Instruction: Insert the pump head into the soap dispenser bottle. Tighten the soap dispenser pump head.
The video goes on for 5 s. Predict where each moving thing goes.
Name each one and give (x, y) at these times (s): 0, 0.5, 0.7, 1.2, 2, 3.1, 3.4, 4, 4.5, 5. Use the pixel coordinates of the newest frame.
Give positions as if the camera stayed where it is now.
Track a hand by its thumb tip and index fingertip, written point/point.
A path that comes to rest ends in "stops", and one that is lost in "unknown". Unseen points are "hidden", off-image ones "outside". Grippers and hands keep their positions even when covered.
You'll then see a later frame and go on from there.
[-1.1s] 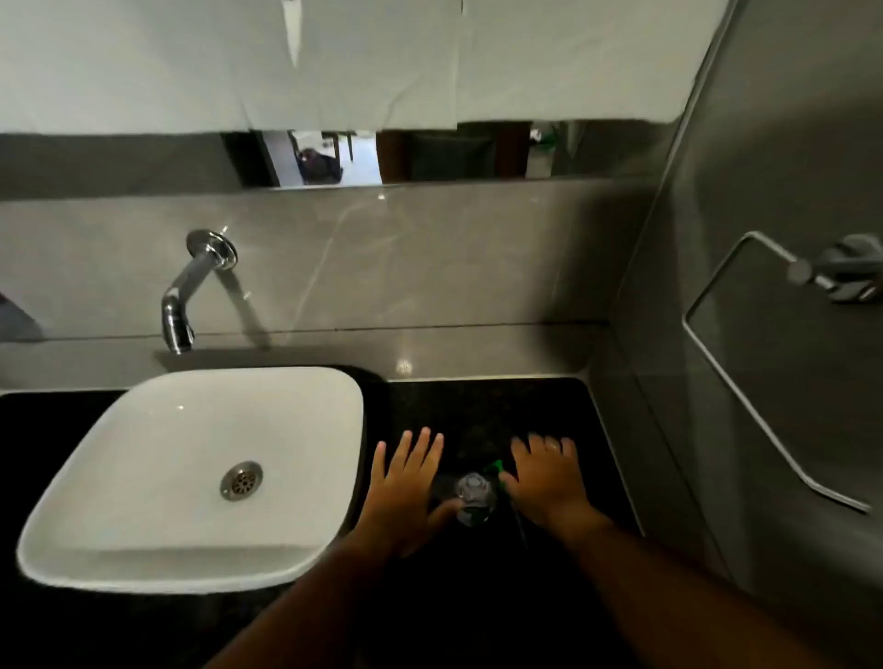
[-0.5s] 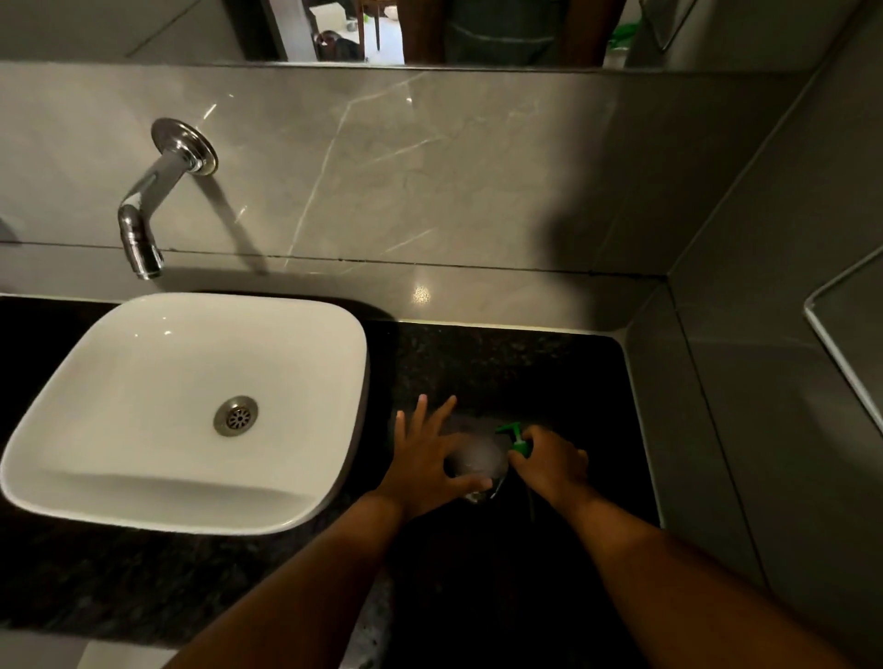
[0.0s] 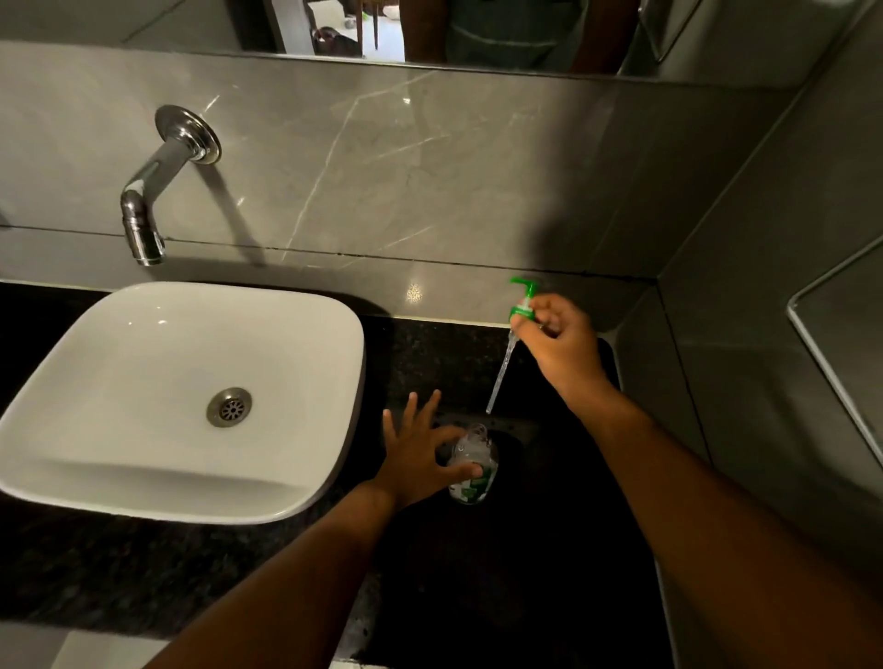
green pump head with dip tube: (520, 314) (479, 414) (476, 420) (476, 430) (477, 427) (485, 431) (481, 430) (474, 421) (482, 441) (477, 444)
right hand: (512, 319)/(519, 308) (468, 428)/(479, 411) (462, 433)/(479, 424) (466, 450)/(492, 400) (468, 439)/(501, 392) (460, 440)/(484, 398) (468, 442)/(459, 417) (457, 428)/(470, 408) (466, 481)/(496, 422) (453, 458)/(479, 417)

